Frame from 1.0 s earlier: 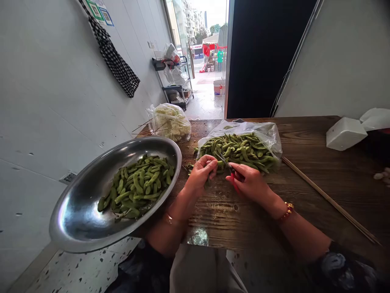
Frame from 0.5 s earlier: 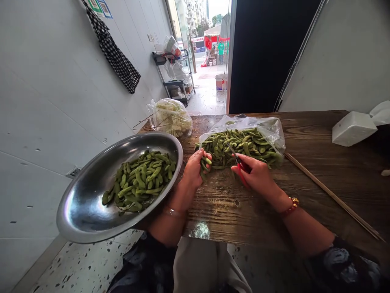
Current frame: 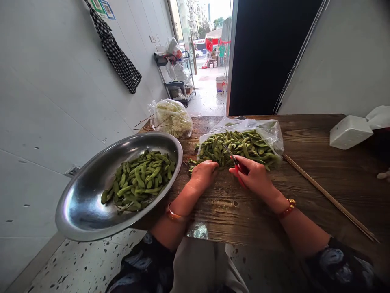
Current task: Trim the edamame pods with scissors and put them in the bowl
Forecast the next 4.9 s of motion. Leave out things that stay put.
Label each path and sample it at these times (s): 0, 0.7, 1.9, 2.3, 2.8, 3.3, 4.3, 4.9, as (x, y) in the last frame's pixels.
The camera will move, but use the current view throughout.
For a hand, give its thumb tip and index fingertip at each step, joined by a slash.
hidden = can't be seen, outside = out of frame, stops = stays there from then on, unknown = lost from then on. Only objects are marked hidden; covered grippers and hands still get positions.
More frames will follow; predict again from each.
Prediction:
red-handled scissors: (236, 166) (235, 170) (236, 170) (234, 171) (233, 170) (240, 163) (246, 159) (246, 156)
green edamame pod: hidden (224, 162) (218, 157) (214, 161) (223, 162) (213, 161) hidden hidden
left hand: (218, 171)/(220, 171) (225, 164)/(225, 165) (221, 162)/(217, 165) (218, 158)/(215, 158) (222, 161)/(220, 164) (216, 154)/(213, 161) (192, 157)/(191, 158) (228, 170)/(226, 170)
right hand: (231, 169)/(232, 158) (228, 175)/(228, 160) (230, 171)/(230, 163) (227, 176)/(227, 163) (226, 175)/(227, 163) (232, 165)/(233, 156) (242, 160)/(240, 152) (240, 159)/(239, 150)

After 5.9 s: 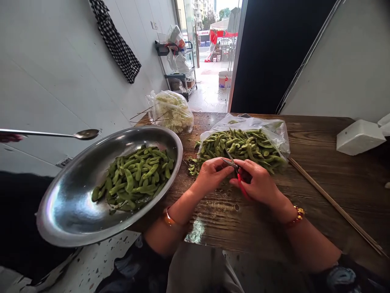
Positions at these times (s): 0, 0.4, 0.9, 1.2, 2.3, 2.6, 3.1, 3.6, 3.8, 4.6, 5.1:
red-handled scissors: (238, 175) (237, 174) (236, 175) (243, 169) (240, 173) (239, 171) (263, 158) (253, 157) (243, 162) (257, 163) (259, 162)
green edamame pod: (229, 164) (228, 164) (224, 164) (221, 156) (224, 159) (218, 155) hidden hidden hidden hidden hidden
left hand: (235, 169)/(237, 166) (233, 168)/(233, 168) (230, 166)/(229, 168) (217, 155)/(214, 154) (223, 158)/(219, 159) (214, 152)/(212, 154) (202, 149)/(201, 150) (213, 162)/(211, 156) (218, 163)/(217, 157) (219, 191)/(231, 193) (219, 191)/(229, 193)
right hand: (230, 181)/(231, 163) (231, 179)/(231, 165) (231, 179)/(230, 168) (235, 171)/(236, 159) (232, 173)/(232, 164) (231, 173)/(230, 164) (256, 155)/(258, 147) (253, 157)/(254, 146) (241, 164)/(241, 150) (248, 161)/(249, 148) (247, 164)/(250, 151)

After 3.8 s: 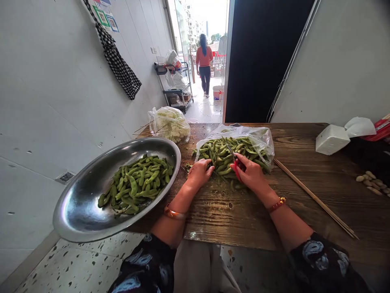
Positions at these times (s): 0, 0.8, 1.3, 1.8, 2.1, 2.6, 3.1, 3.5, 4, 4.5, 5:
red-handled scissors: (235, 164) (245, 164) (247, 163) (244, 165) (241, 166) (230, 173) (227, 172) (226, 174) (226, 175) (227, 175) (231, 172)
green edamame pod: hidden hidden hidden hidden (222, 164) (220, 165) (219, 165) (218, 165) (219, 168) (219, 167) (213, 160)
left hand: (213, 167)/(213, 162) (215, 191)/(226, 193) (215, 191)/(224, 193) (219, 183)/(223, 185) (221, 169)/(221, 167) (222, 165)/(224, 167) (222, 166)/(222, 168) (220, 166)/(219, 170) (219, 170)/(221, 173) (221, 168)/(216, 175) (211, 157)/(210, 159)
right hand: (232, 166)/(232, 154) (238, 163)/(239, 152) (237, 165)/(240, 154) (235, 165)/(238, 153) (232, 168)/(233, 156) (224, 178)/(224, 164) (223, 176)/(222, 165) (223, 178)/(221, 169) (223, 181)/(221, 168) (223, 179)/(221, 170) (226, 176)/(226, 165)

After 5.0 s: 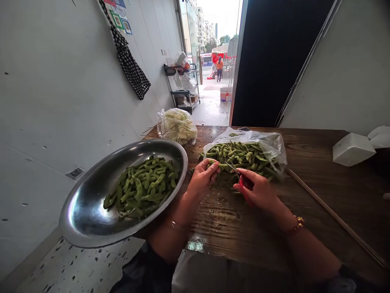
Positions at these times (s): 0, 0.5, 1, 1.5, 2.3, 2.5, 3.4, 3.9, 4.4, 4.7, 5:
red-handled scissors: (240, 180) (243, 177) (242, 180) (250, 174) (243, 179) (242, 179) (239, 182) (241, 179) (240, 180) (240, 182) (248, 177)
green edamame pod: (221, 166) (228, 169) (219, 169) hidden hidden hidden hidden hidden hidden hidden hidden
green edamame pod: hidden hidden hidden hidden (229, 169) (229, 169) (230, 174) (219, 165) (224, 170) (224, 169) (217, 166)
left hand: (220, 164)/(218, 165) (228, 168)/(224, 173) (219, 162)/(216, 168) (233, 179)/(232, 177) (229, 168)/(229, 171) (229, 169)/(226, 171) (232, 174)/(229, 172) (218, 164)/(215, 164) (223, 169)/(221, 168) (224, 168)/(221, 168) (218, 164)/(217, 164)
right hand: (234, 184)/(235, 172) (237, 181)/(238, 170) (237, 182)/(237, 171) (242, 174)/(242, 165) (236, 182)/(237, 170) (235, 184)/(236, 171) (234, 184)/(234, 173) (234, 184)/(234, 172) (234, 186)/(233, 174) (234, 186)/(234, 175) (240, 178)/(239, 169)

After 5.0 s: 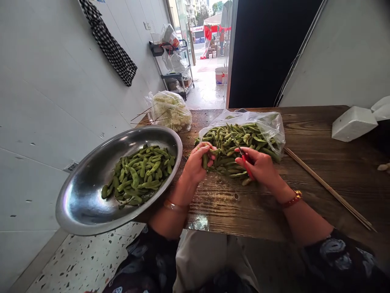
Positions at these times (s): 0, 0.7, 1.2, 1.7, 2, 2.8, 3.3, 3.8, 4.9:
red-handled scissors: (244, 159) (248, 157) (244, 156) (243, 156) (244, 157) (236, 165) (235, 164) (236, 166) (238, 162)
green edamame pod: hidden hidden (222, 143) (226, 146) (229, 149) (228, 157) (226, 158) (227, 159) (223, 153)
left hand: (213, 148)/(212, 148) (230, 171)/(232, 170) (215, 147)/(213, 151) (221, 151)/(220, 154) (223, 152)/(222, 155) (231, 161)/(232, 162) (227, 159)/(227, 161) (226, 160)/(225, 163) (222, 153)/(219, 153)
right hand: (236, 160)/(235, 152) (239, 156)/(237, 148) (237, 159)/(235, 149) (236, 161)/(234, 150) (236, 160)/(235, 150) (229, 171)/(230, 156) (229, 169)/(228, 158) (229, 169)/(227, 161) (230, 167)/(232, 153)

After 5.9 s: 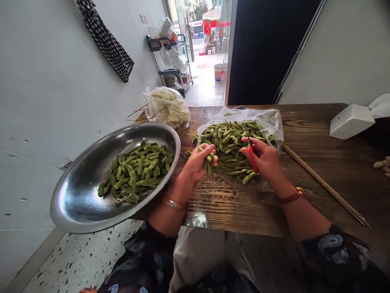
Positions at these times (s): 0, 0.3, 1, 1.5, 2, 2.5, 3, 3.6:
red-handled scissors: (250, 149) (249, 149) (243, 153) (242, 155) (236, 164) (240, 157) (239, 157) (243, 154)
green edamame pod: hidden hidden (222, 141) (229, 148) (227, 156) (221, 147) (223, 149) (223, 151)
left hand: (216, 145)/(210, 152) (236, 175)/(235, 172) (220, 148)/(216, 150) (230, 157)/(225, 158) (227, 156)/(226, 156) (216, 146)/(213, 148) stops
right hand: (242, 150)/(242, 141) (240, 151)/(241, 141) (235, 157)/(234, 145) (234, 159)/(234, 148) (229, 167)/(227, 159) (232, 161)/(232, 150) (232, 161)/(232, 150) (235, 156)/(234, 149)

